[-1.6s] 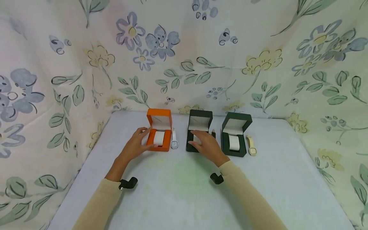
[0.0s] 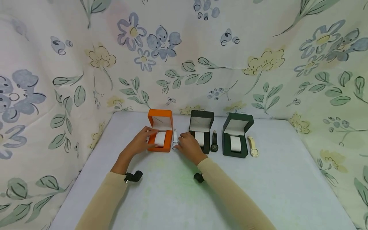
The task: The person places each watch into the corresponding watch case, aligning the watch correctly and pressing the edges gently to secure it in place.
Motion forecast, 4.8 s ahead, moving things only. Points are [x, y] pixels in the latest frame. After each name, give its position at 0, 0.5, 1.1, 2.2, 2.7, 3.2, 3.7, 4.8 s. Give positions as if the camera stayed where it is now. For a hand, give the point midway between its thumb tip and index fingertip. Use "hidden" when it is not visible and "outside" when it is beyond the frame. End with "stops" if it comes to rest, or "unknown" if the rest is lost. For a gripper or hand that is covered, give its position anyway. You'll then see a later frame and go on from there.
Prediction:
white wristwatch: [175, 144] [174, 143] [174, 142] [174, 140] [177, 140] [184, 141] [192, 142] [203, 140]
white watch cushion: [160, 139] [160, 139] [160, 139] [160, 137] [160, 137] [159, 137] [163, 137] [190, 142]
left hand: [158, 139] [158, 139] [159, 140] [157, 139] [158, 139] [157, 139] [161, 139] [189, 143]
right hand: [176, 145] [175, 146] [174, 145] [173, 146] [175, 144] [182, 146] [190, 146] [202, 141]

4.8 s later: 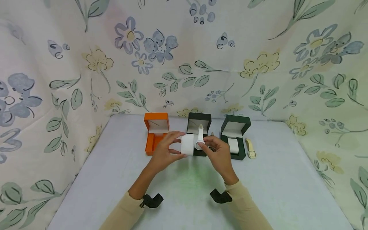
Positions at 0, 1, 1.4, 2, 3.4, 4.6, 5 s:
right hand: [200, 143] [197, 145] [197, 145] [196, 145] [194, 145] [194, 151] [197, 143]

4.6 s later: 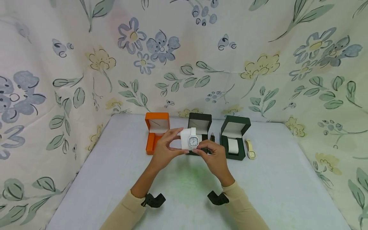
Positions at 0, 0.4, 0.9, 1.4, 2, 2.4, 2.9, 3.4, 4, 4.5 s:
white wristwatch: [193, 141] [195, 143] [196, 146] stops
white watch cushion: [187, 139] [189, 141] [191, 144] [191, 145] stops
left hand: [185, 140] [187, 142] [188, 144] [189, 145] [190, 147] stops
right hand: [195, 151] [198, 143] [197, 146] [198, 147] [197, 148] stops

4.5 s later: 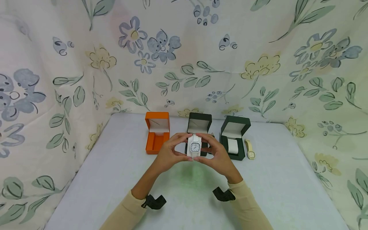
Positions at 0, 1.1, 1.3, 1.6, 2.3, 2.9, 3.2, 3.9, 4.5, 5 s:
white wristwatch: [195, 147] [192, 145] [192, 145] [190, 144] [175, 145] [162, 140] [160, 138] stops
white watch cushion: [193, 146] [191, 144] [191, 145] [189, 144] [175, 145] [162, 142] [160, 140] stops
left hand: [192, 148] [189, 145] [189, 145] [187, 145] [173, 145] [159, 142] [156, 140] stops
right hand: [195, 147] [194, 146] [193, 146] [191, 147] [177, 147] [165, 142] [162, 140] stops

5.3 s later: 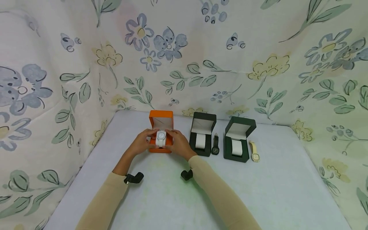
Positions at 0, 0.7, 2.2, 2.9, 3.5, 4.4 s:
white wristwatch: [162, 137] [161, 138] [161, 144] stops
right hand: [163, 139] [163, 139] [168, 116] [166, 122] [166, 127] [166, 133]

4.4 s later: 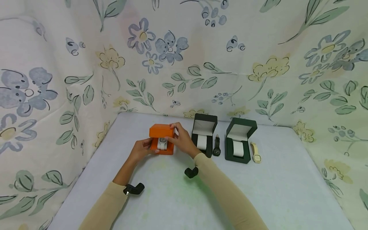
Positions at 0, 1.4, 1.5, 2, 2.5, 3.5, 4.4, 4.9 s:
right hand: [167, 134] [167, 138] [167, 138] [167, 141] [166, 141] [165, 143] [165, 144] [169, 142]

